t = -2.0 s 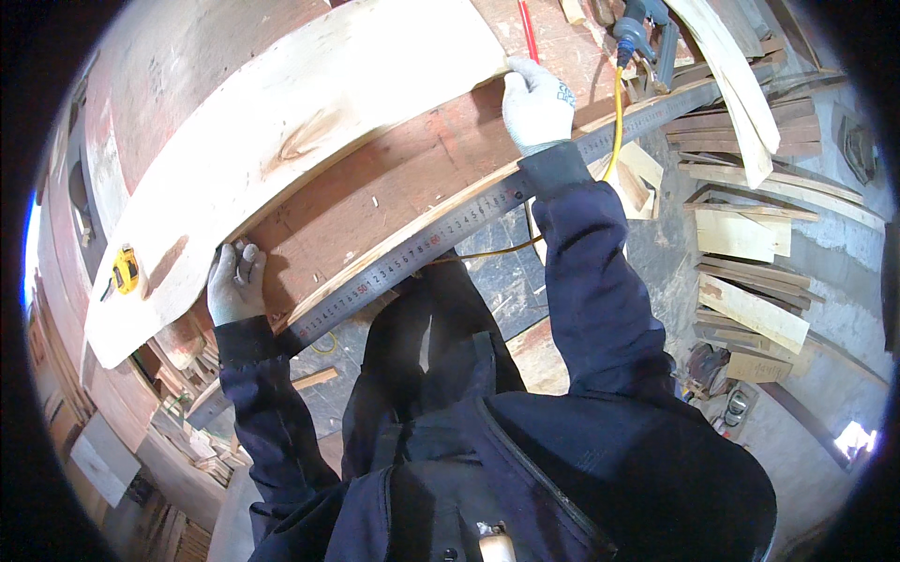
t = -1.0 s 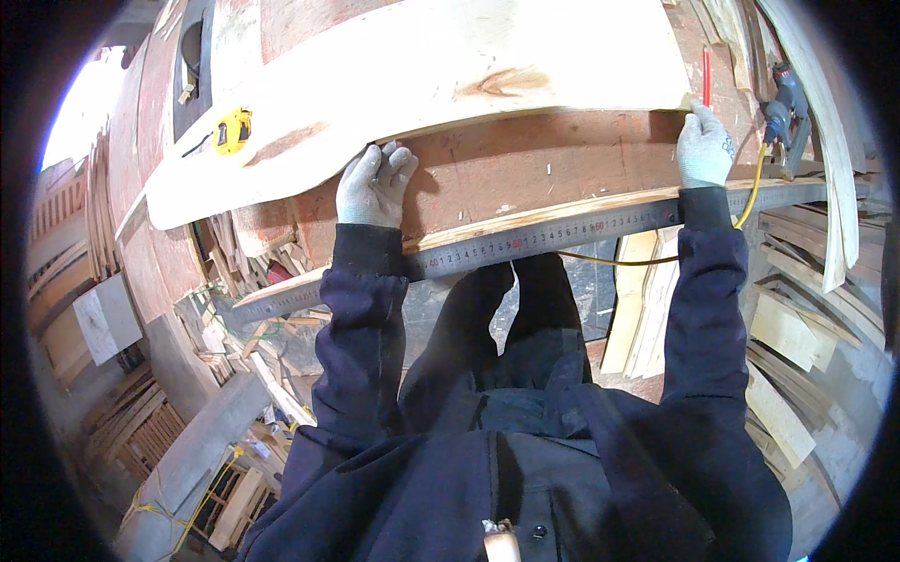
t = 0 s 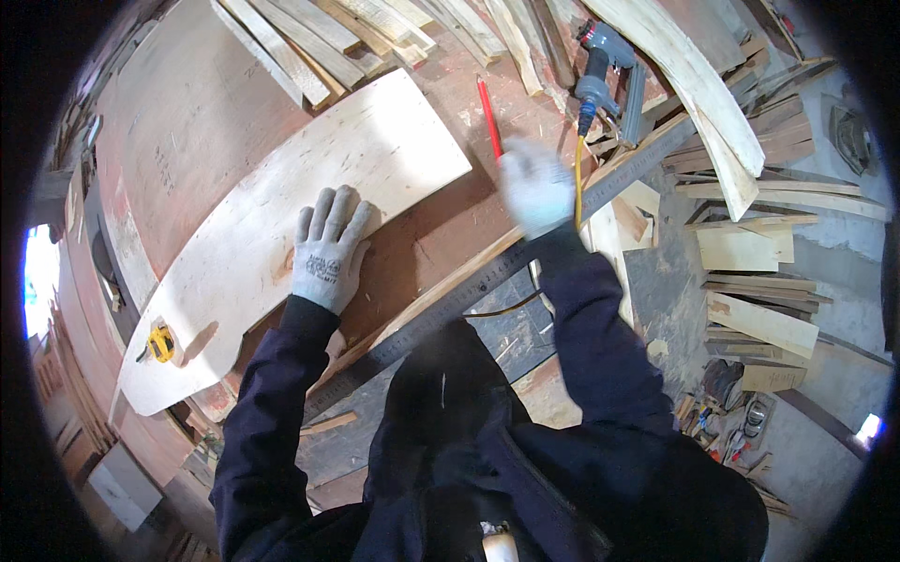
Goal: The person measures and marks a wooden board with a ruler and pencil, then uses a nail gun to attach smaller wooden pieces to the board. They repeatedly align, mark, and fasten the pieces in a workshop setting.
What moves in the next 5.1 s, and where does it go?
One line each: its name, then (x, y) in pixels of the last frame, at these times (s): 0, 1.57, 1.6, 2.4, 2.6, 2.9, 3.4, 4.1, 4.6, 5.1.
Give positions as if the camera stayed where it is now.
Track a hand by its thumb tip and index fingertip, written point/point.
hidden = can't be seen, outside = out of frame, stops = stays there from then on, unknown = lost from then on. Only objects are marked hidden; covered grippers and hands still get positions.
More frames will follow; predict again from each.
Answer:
pneumatic nail gun: (605, 73) (499, 195) (497, 193) (420, 371) (364, 376) (321, 355) (324, 360) (326, 360) (445, 272) (451, 248)
left hand: (360, 244)/(364, 206) (365, 249)/(372, 207) (365, 248)/(372, 206) (270, 317)/(245, 279) stops
right hand: (516, 152)/(521, 139) (510, 241)/(525, 252) (510, 242)/(524, 252) (412, 402)/(411, 374) (358, 401)/(354, 379) (315, 372)/(312, 358) (312, 374)/(309, 359) (314, 373)/(308, 358) (413, 307)/(418, 291) (420, 286)/(424, 276)

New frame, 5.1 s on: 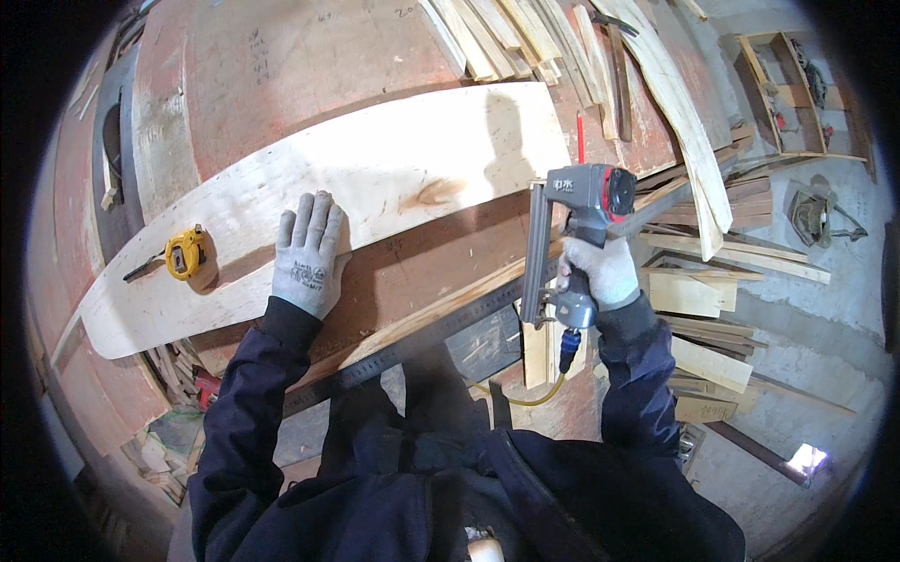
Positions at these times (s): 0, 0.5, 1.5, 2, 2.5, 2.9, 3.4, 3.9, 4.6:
pneumatic nail gun: (582, 225) (517, 233) (418, 275) (452, 269) (502, 287) (615, 214) (626, 178) stops
claw hammer with wooden handle: (619, 70) (619, 70) (619, 70) (619, 70) (619, 70) (619, 70) (619, 70) (620, 62) (640, 242)
left hand: (338, 255)/(338, 206) (341, 254)/(338, 205) (306, 243)/(307, 195) (306, 239)/(311, 194) (312, 238)/(318, 198) (353, 256)/(346, 209) (383, 253)/(365, 195) (447, 259)/(438, 207) (338, 261)/(333, 208)
right hand: (565, 244)/(563, 240) (504, 258)/(505, 262) (412, 317)/(420, 321) (439, 304)/(443, 313) (491, 323)/(491, 324) (604, 244)/(615, 232) (629, 157)/(632, 159) (613, 117)/(624, 121) (595, 313)/(594, 320)

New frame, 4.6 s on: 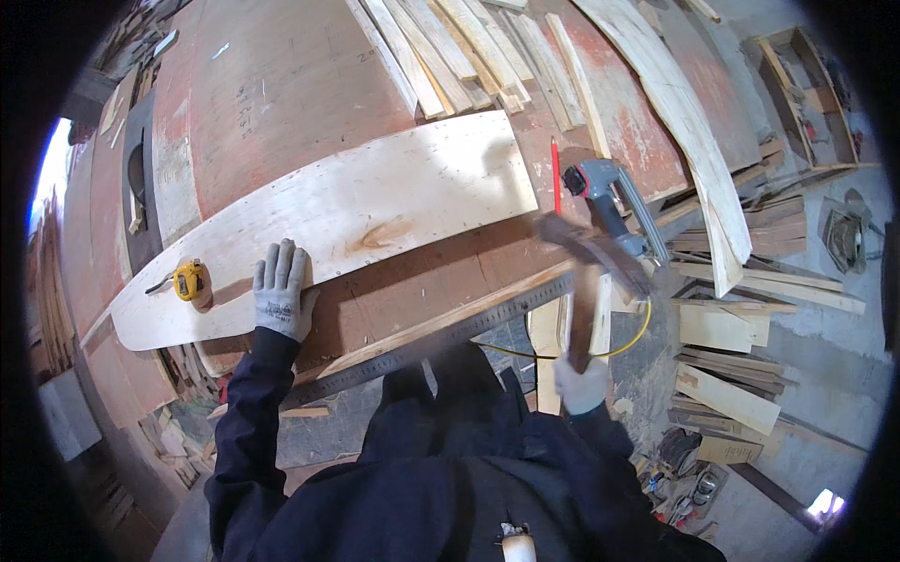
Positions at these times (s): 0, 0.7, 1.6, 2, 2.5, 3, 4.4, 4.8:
large curved plywood board: (302, 225) (302, 225) (302, 225) (302, 225) (302, 225) (302, 225) (278, 258) (272, 263)
claw hammer with wooden handle: (585, 288) (548, 277) (426, 267) (389, 300) (390, 289) (568, 218) (626, 146) (626, 146)
yellow tape measure: (188, 281) (188, 281) (188, 281) (188, 281) (188, 281) (195, 275) (338, 130) (338, 130)
left hand: (310, 293)/(300, 249) (317, 285)/(303, 243) (315, 283)/(303, 243) (317, 284)/(303, 243) (320, 285)/(306, 242) (210, 277)/(184, 255) (139, 258)/(138, 258) (144, 224)/(138, 227)
right hand: (561, 358)/(562, 365) (519, 338)/(526, 344) (464, 332)/(482, 329) (448, 339)/(460, 331) (446, 338)/(460, 331) (572, 281)/(585, 274) (382, 201)/(386, 181) (369, 199)/(380, 182)

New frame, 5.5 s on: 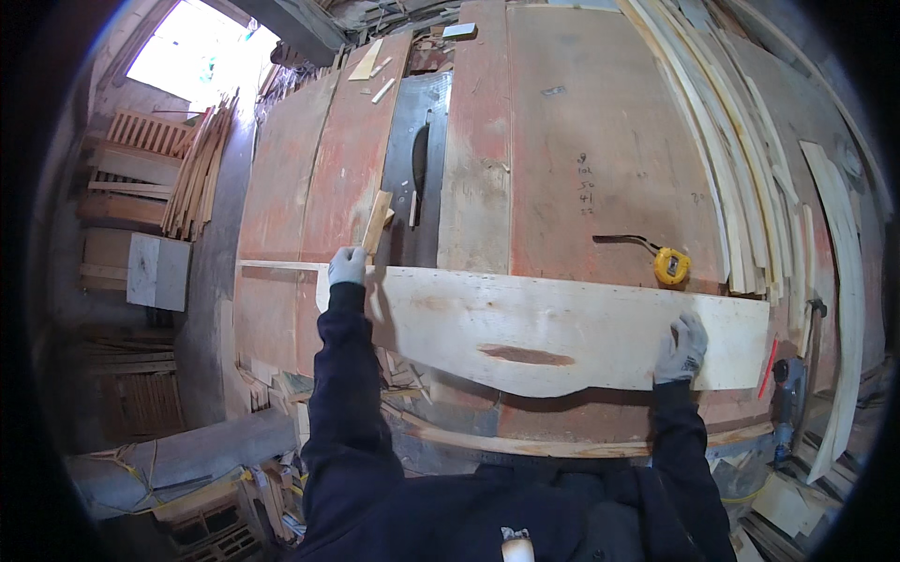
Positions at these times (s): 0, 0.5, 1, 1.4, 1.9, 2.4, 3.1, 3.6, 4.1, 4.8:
large curved plywood board: (541, 330) (559, 336) (559, 336) (559, 336) (505, 329) (479, 322) stops
short rectangular wood piece: (375, 223) (508, 340) (567, 394) (560, 363) (473, 263) (434, 219) (442, 202) (444, 195) (443, 197) (420, 219)
left hand: (361, 249)/(362, 257) (456, 349)/(457, 354) (526, 409)/(528, 408) (563, 389)/(566, 387) (463, 338)/(462, 319) (448, 349)/(449, 333) (447, 346)/(448, 335) (443, 345)/(447, 330) (377, 262)/(368, 246) (348, 221)/(334, 202)
right hand: (667, 337)/(676, 325) (579, 351)/(579, 304) (592, 377)/(585, 348) (570, 388)/(574, 362) (488, 278)/(498, 255) (447, 235)/(454, 216) (461, 213)/(466, 199) (463, 206)/(466, 190) (460, 209)/(469, 195) (442, 235)/(448, 211)

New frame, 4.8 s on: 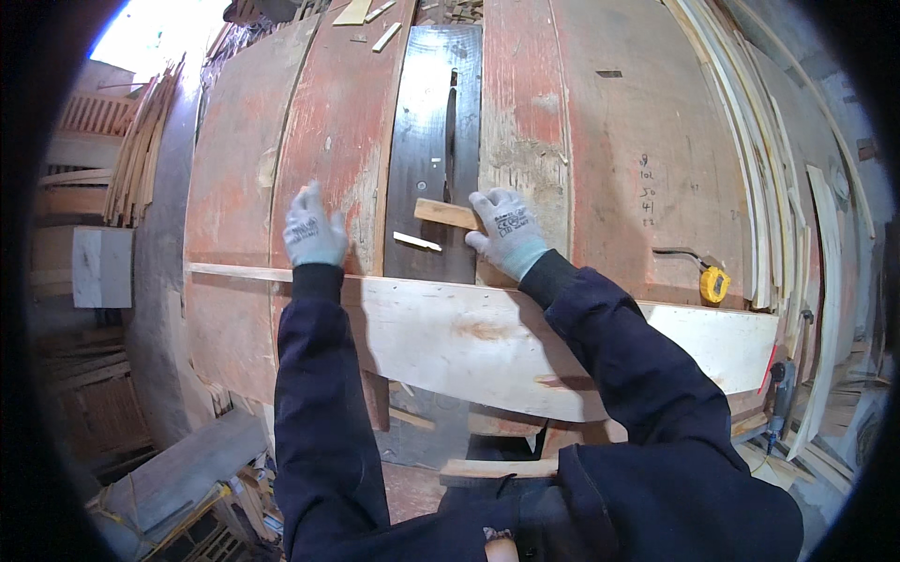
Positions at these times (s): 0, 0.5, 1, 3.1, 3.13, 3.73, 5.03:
short rectangular wood piece: (449, 214) (444, 206) (447, 186) (625, 327) stops
left hand: (340, 212)/(321, 186) (414, 220)/(409, 191) (412, 192)/(409, 175) (593, 418)/(585, 412) (589, 413)/(580, 407) (597, 404)/(591, 397) (600, 405)/(597, 394)
right hand: (478, 236)/(484, 204) (479, 220)/(486, 200) (477, 199)/(486, 180) (638, 404)/(627, 409) (638, 404)/(626, 407) (628, 409)/(618, 394) (631, 410)/(621, 389)

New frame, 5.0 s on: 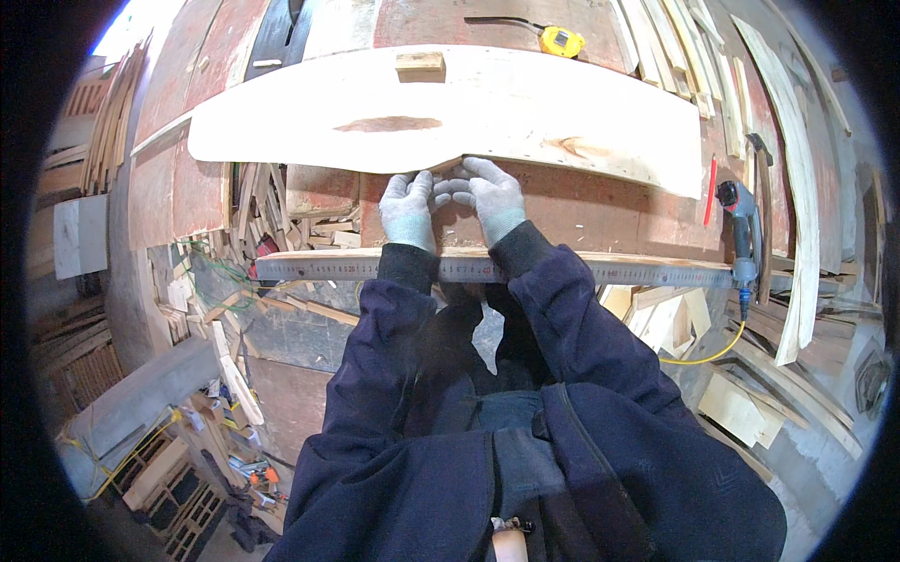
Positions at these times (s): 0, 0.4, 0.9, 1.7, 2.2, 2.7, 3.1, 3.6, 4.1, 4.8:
pneumatic nail gun: (742, 225) (742, 225) (742, 225) (739, 208) (674, 161) (457, 154) (462, 158) (442, 164) (528, 145) (586, 154)
left hand: (425, 174)/(427, 167) (424, 172)/(425, 165) (423, 173)/(425, 166) (427, 174)/(430, 167) (427, 171)/(430, 164) (433, 166)/(436, 159) (438, 168)/(442, 162) (379, 160)/(392, 174) (380, 170)/(387, 183) (422, 82)/(415, 61)
right hand: (473, 184)/(459, 161) (467, 177)/(454, 160) (672, 189)/(683, 174) (737, 230)/(751, 212) (689, 202)/(678, 177) (513, 164)/(510, 156) (506, 169)/(507, 166) (487, 170)/(494, 166) (555, 165)/(558, 155) (596, 185)/(589, 173)

